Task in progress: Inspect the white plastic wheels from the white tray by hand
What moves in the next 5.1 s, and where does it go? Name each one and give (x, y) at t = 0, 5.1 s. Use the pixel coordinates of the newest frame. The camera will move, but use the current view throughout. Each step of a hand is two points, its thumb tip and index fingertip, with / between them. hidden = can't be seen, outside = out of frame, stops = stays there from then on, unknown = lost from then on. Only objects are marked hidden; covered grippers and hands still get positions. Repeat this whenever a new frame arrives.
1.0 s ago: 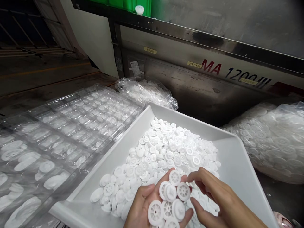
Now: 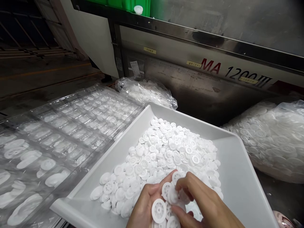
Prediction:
handful of white plastic wheels: (168, 204) (159, 192)
left hand: (161, 180)/(175, 173) (151, 179)/(159, 165)
right hand: (179, 203)/(176, 197) (175, 183)/(181, 190)

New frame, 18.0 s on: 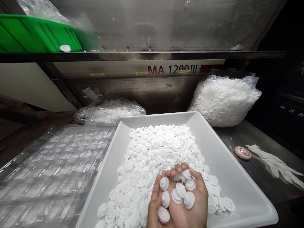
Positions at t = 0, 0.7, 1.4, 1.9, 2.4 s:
handful of white plastic wheels: (183, 190) (183, 193) (182, 194) (182, 198) (183, 198)
small bunch of white plastic wheels: (164, 199) (156, 200) hidden hidden (159, 215)
left hand: (162, 190)/(160, 176) (149, 187)/(148, 177) unknown

